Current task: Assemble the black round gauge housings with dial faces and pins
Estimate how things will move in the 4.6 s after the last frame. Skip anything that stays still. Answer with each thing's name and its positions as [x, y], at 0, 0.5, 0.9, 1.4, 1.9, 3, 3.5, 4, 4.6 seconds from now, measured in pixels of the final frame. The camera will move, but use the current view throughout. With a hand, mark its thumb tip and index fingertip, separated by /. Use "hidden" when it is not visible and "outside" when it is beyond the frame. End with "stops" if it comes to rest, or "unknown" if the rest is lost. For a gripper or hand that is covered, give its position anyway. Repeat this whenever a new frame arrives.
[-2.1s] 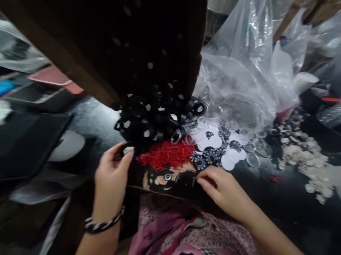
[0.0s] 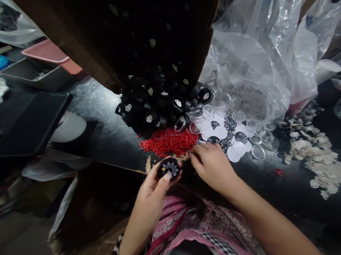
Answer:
black round gauge housing: [168, 170] [170, 160] [170, 159] [188, 157] [190, 160] [190, 161] [194, 159] stops
black printed dial face: [170, 169] [170, 160] [170, 158] [190, 156] [192, 160] [192, 161] [198, 159] [201, 157] [198, 158]
red gauge pin: hidden hidden [189, 160] [193, 161] [193, 166] [194, 165] [197, 161] stops
clear round plastic cover: hidden hidden hidden hidden hidden hidden hidden [244, 116] [198, 158]
left hand: [170, 171]/[171, 162] [168, 160]/[171, 152] [167, 158]/[170, 146] [192, 162]/[190, 152] [193, 166]/[193, 156] [193, 167]/[193, 154] [193, 163]/[194, 155] [191, 160]/[191, 148] [190, 155]/[198, 153]
right hand: [189, 156]/[189, 159] [188, 154]/[190, 156] [193, 159]/[195, 163] [199, 160]/[199, 166] [201, 166]/[202, 173] [203, 167]/[201, 171] [203, 161]/[202, 163] [242, 116]/[240, 109] [206, 165]/[195, 159]

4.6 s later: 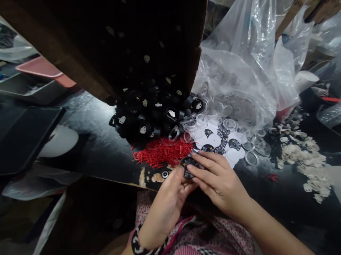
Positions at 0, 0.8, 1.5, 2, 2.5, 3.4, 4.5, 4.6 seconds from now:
black round gauge housing: [190, 169] [154, 208] hidden hidden hidden hidden hidden hidden
black round gauge housing: [122, 120] [122, 120] [123, 120] [182, 173] [176, 173] [189, 172] [155, 182] [155, 181]
black printed dial face: [191, 169] [155, 206] hidden hidden hidden hidden hidden hidden
black printed dial face: hidden [208, 152] [208, 152] [208, 152] [211, 151] [193, 174] [156, 183] [155, 181]
clear round plastic cover: [192, 168] [155, 205] hidden hidden hidden hidden hidden hidden
left hand: [185, 165]/[192, 163] [153, 206]/[155, 192] [128, 123]/[114, 108] [180, 183]/[176, 160] [169, 170]/[174, 165] [187, 177]/[189, 162] [156, 184]/[154, 174] [155, 180]/[155, 171]
right hand: [199, 175]/[189, 170] [196, 167]/[192, 174] [186, 188]/[182, 198] [190, 171]/[190, 173] [211, 152]/[210, 146] [197, 168]/[196, 169] [180, 164]/[182, 164] [180, 164]/[182, 164]

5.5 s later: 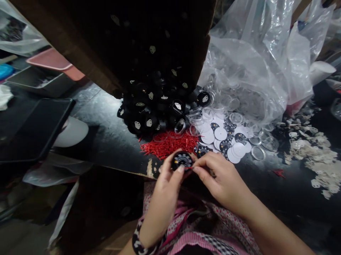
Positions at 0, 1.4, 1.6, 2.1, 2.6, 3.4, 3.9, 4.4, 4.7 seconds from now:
black round gauge housing: [182, 161] [192, 163] [196, 163] [193, 157] [196, 168] [200, 172] hidden hidden hidden
black round gauge housing: [149, 123] [149, 123] [149, 123] [149, 123] [149, 123] [149, 123] [149, 123] [167, 149] [180, 167]
black printed dial face: [183, 161] [194, 162] [199, 162] [195, 157] hidden hidden hidden hidden hidden
red gauge pin: [189, 169] hidden [198, 165] [194, 158] hidden hidden hidden hidden hidden
clear round plastic cover: hidden hidden hidden [233, 123] [197, 166] [200, 171] hidden hidden hidden
left hand: [182, 164]/[179, 152] [188, 167]/[190, 158] [195, 167]/[193, 155] [187, 157]/[192, 151] [204, 170]/[203, 157] [201, 172]/[204, 161] [134, 159]/[127, 143] unknown
right hand: [198, 166]/[196, 171] [199, 165]/[198, 168] [211, 152]/[210, 154] [231, 130]/[225, 123] [202, 152]/[203, 163] [203, 154]/[208, 169] [188, 170]/[189, 182] [207, 154]/[206, 155] [223, 137]/[226, 130]

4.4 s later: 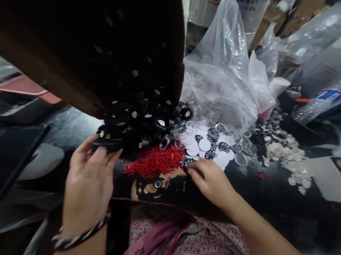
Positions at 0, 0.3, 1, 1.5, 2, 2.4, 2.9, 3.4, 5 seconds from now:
black round gauge housing: [150, 168] [164, 185] [170, 177] [182, 179] [157, 195] [141, 197] [159, 186] [174, 180] [185, 182]
black printed dial face: hidden [206, 144] [188, 177] [184, 179] [158, 195] [142, 196] [160, 185] [176, 180] [186, 182]
red gauge pin: hidden hidden hidden hidden hidden hidden [174, 187] [176, 185] [189, 182]
right hand: [192, 167]/[191, 168] [207, 148]/[208, 140] [191, 175]/[186, 170] [189, 174]/[189, 172] [182, 179]/[176, 179] [167, 180]/[167, 180] [179, 186]/[180, 187] [182, 184]/[181, 190] [196, 186]/[196, 186]

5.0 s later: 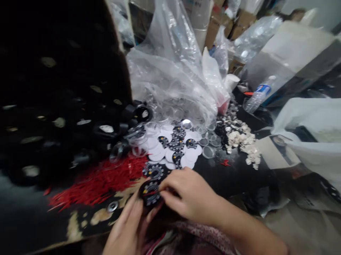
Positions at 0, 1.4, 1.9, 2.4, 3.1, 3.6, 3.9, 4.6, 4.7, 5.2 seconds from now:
black round gauge housing: [151, 193] hidden hidden [128, 192] [105, 234] [121, 226] [143, 202] [147, 208] [146, 209] [142, 205]
black printed dial face: [152, 193] hidden hidden [129, 191] [107, 233] [122, 226] [144, 202] stops
red gauge pin: [152, 193] hidden hidden hidden [105, 234] [121, 226] [143, 202] stops
clear round plastic cover: hidden hidden hidden hidden hidden hidden [150, 184] [148, 205] [148, 206] [143, 204]

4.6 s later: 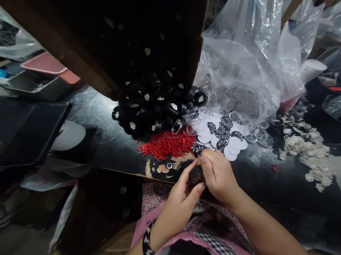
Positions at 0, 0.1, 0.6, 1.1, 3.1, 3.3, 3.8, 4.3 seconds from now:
black round gauge housing: [197, 176] [196, 176] [193, 172] [187, 171] hidden hidden hidden hidden
black round gauge housing: [132, 126] [132, 126] [132, 126] [132, 126] hidden [154, 158] [176, 160] [184, 156]
black printed dial face: hidden hidden hidden hidden [211, 128] [211, 128] [215, 130] [199, 156]
clear round plastic cover: [198, 174] [197, 174] [193, 171] [189, 171] hidden hidden hidden hidden
left hand: [200, 180]/[197, 161] [201, 180]/[198, 161] [195, 174]/[195, 160] [189, 170]/[190, 157] unknown
right hand: [200, 153]/[202, 169] [201, 152]/[200, 169] [198, 155]/[193, 162] [198, 169]/[186, 161] [201, 157]/[200, 158] [205, 134]/[209, 124] [215, 132]/[218, 129] [204, 153]/[192, 149]

